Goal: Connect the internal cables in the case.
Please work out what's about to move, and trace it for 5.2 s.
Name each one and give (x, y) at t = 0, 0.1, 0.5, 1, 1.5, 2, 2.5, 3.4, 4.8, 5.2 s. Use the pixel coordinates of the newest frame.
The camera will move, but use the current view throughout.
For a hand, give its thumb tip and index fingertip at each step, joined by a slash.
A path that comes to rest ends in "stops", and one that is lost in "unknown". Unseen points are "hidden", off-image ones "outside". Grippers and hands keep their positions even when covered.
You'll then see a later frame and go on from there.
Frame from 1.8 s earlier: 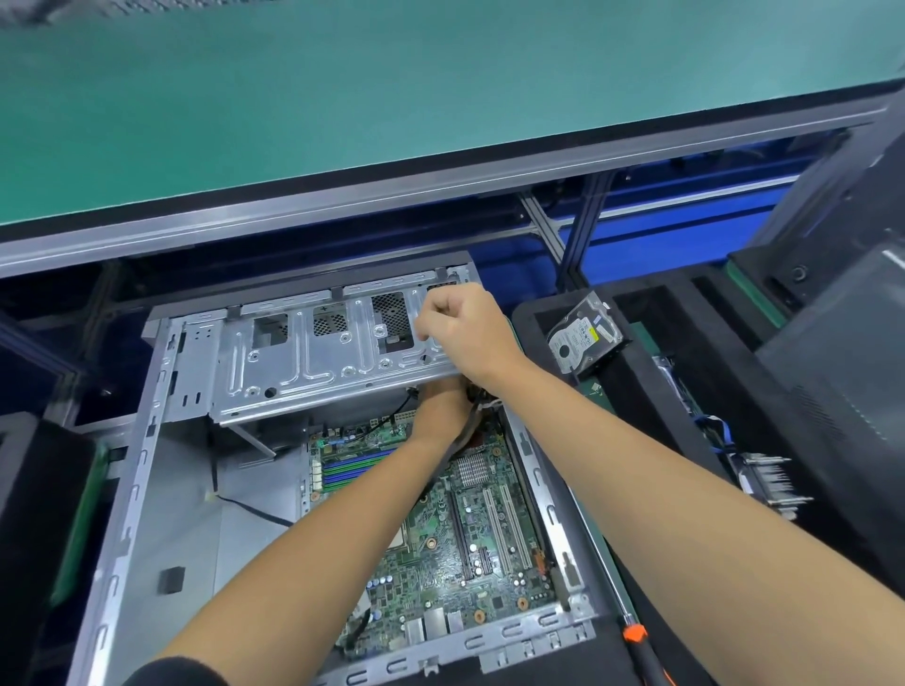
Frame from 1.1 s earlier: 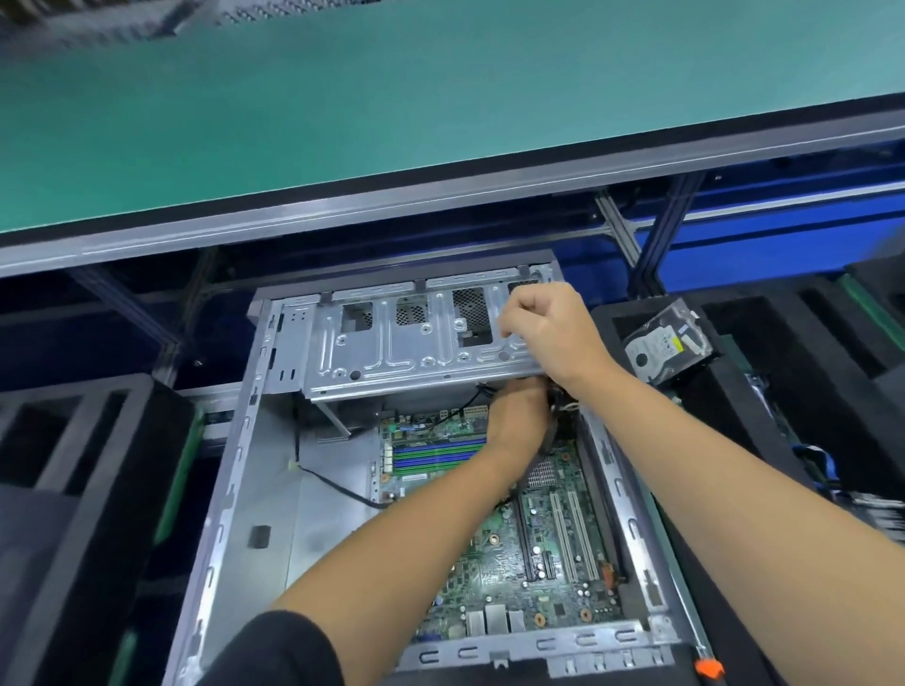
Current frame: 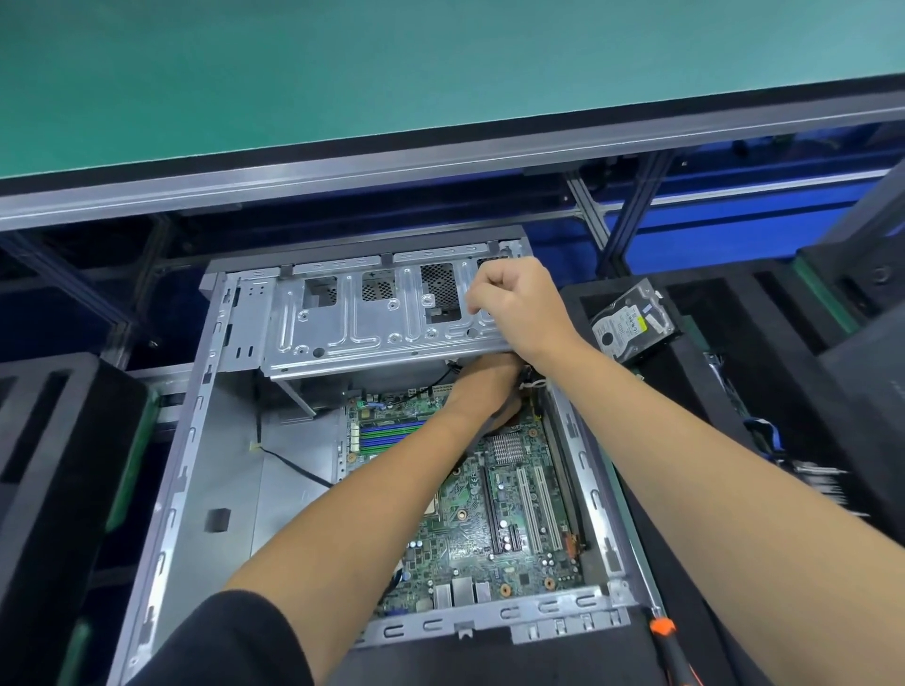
thick black cable bundle: (526, 376) (525, 377) (521, 376) (524, 377) (508, 373) (522, 375) (524, 374) (528, 375) hidden (519, 373)
left hand: (497, 377)/(513, 378) (494, 377)/(505, 377) (495, 384)/(503, 384) (497, 384)/(508, 391) (496, 367)/(498, 362) (497, 385)/(503, 395) (494, 385)/(507, 391) (494, 381)/(507, 384) unknown

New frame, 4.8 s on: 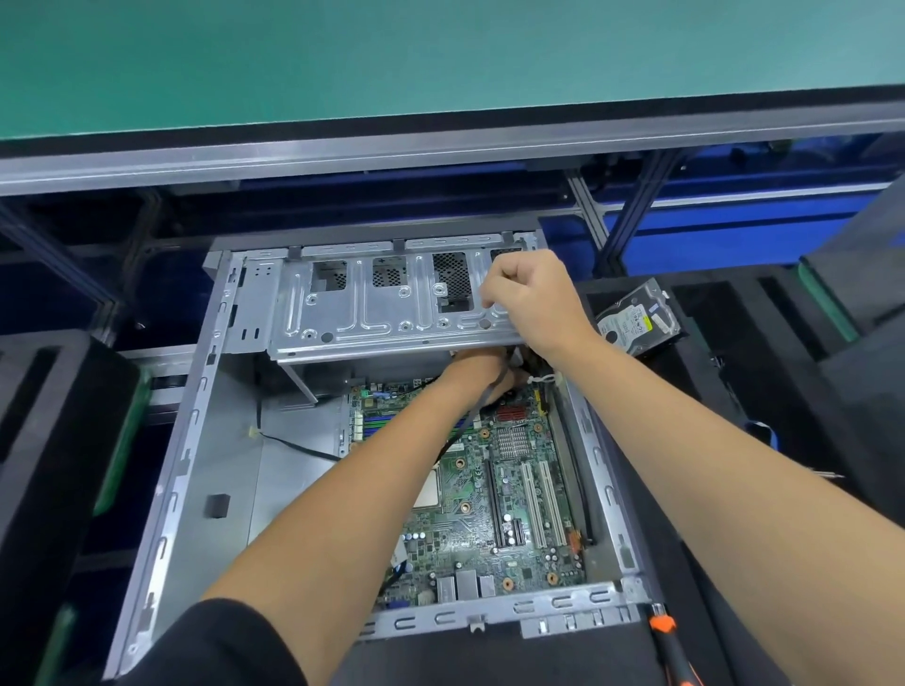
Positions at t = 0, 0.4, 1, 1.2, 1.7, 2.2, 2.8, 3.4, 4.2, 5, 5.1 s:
thick black cable bundle: hidden (531, 365) (534, 367) (532, 366) (536, 367) (534, 367) (531, 367) (508, 361) (499, 366) stops
thin black cable: (424, 383) (424, 383) (424, 383) (424, 383) (424, 383) (424, 383) (424, 383) (429, 385) (435, 387) (401, 367) (400, 369)

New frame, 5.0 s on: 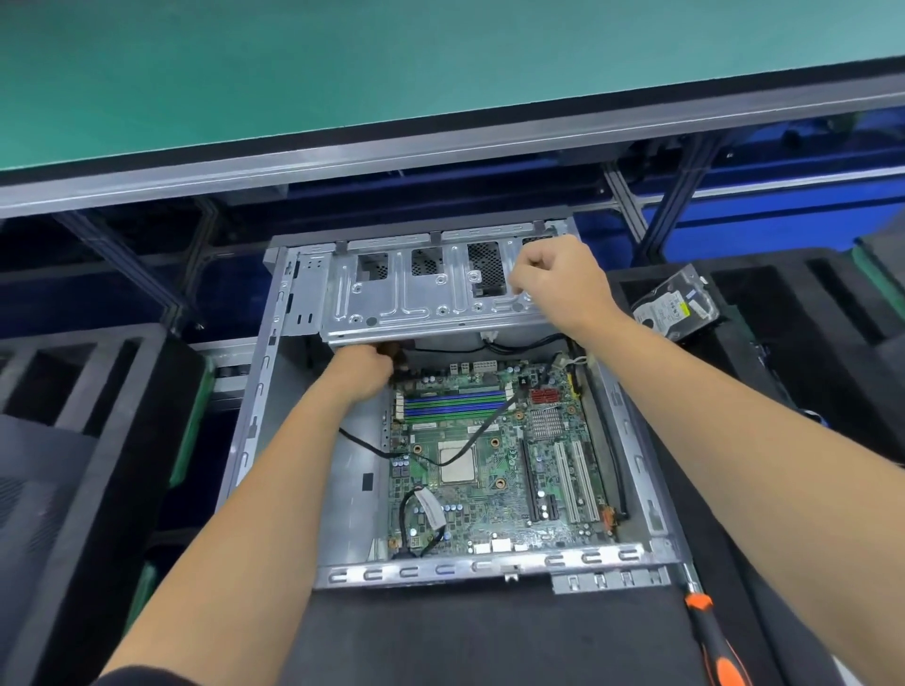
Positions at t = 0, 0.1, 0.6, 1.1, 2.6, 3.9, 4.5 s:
left hand: (380, 358)/(384, 371) (376, 357)/(378, 367) (398, 358)/(404, 379) (377, 373)/(375, 364) (390, 378)/(394, 369) (384, 379)/(384, 373) (466, 353)/(468, 352)

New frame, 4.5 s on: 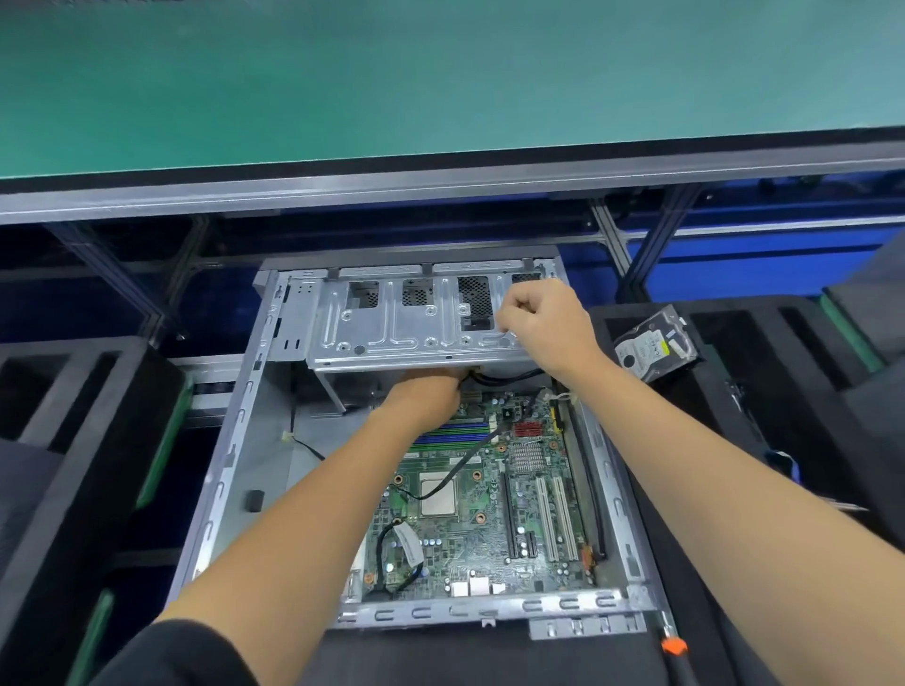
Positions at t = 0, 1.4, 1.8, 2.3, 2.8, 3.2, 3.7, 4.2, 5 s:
thick black cable bundle: (512, 379) (514, 375) (520, 376) (538, 373) (537, 372) (511, 380) stops
left hand: (451, 383)/(453, 382) (506, 378)/(494, 382) (484, 378)/(475, 383) (536, 375)/(533, 354) (527, 371)/(529, 362) (445, 413)/(432, 420) (322, 489)/(332, 451) (328, 478)/(346, 472) (330, 426)/(341, 395)
right hand: (501, 312)/(510, 326) (501, 312)/(508, 328) (528, 293)/(526, 308) (519, 300)/(518, 315) (518, 302)/(521, 318) (510, 306)/(518, 323) (507, 314)/(516, 327) stops

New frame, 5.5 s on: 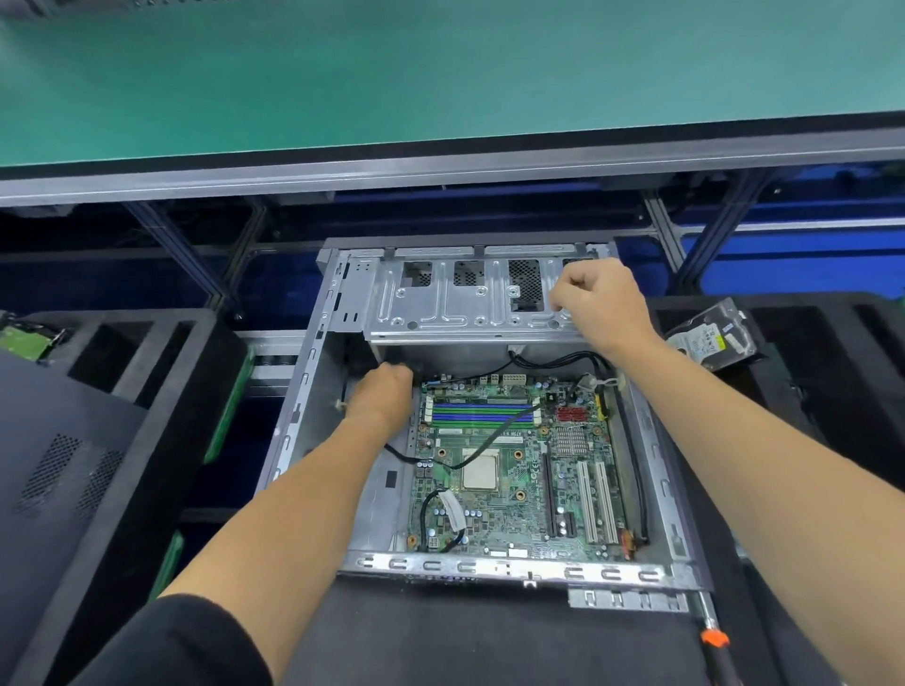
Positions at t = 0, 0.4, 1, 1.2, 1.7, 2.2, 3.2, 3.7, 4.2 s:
thin black cable: (467, 378) (482, 375) (483, 372) (485, 371) (482, 371) (485, 371) hidden hidden (479, 374)
left hand: (389, 384)/(395, 382) (433, 370)/(430, 381) (432, 375)/(433, 388) (440, 374)/(438, 381) (444, 373)/(450, 380) (436, 365)/(439, 387) (512, 344)/(495, 346) (526, 350)/(524, 352) (423, 374)/(409, 376)

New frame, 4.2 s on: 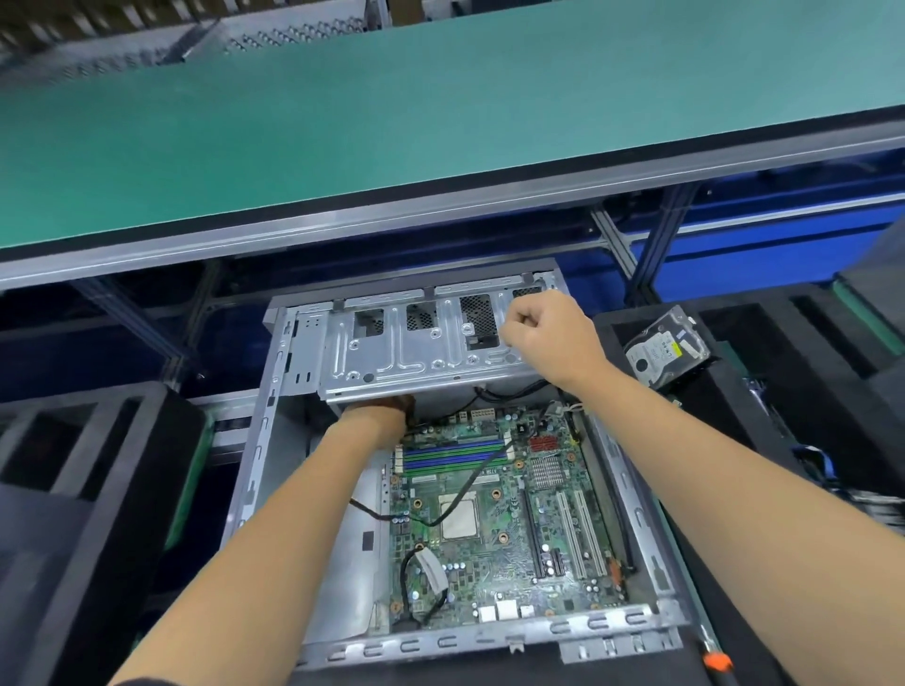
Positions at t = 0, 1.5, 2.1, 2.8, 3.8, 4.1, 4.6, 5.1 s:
long flat black SATA cable: (427, 523) (427, 523) (427, 523) (427, 523) (410, 535) (412, 535) stops
left hand: (391, 422)/(377, 425) (432, 468)/(431, 435) (428, 453)/(436, 435) (418, 463)/(386, 474) (401, 561)/(402, 558) (410, 560)/(407, 563) (400, 566)/(404, 568) (413, 551)/(413, 554)
right hand: (507, 326)/(521, 340) (466, 443)/(456, 426) (477, 446)/(464, 431) (393, 596)/(425, 555) (450, 567)/(450, 551) (455, 568)/(444, 552) (458, 556)/(452, 551) (454, 575)/(455, 554)

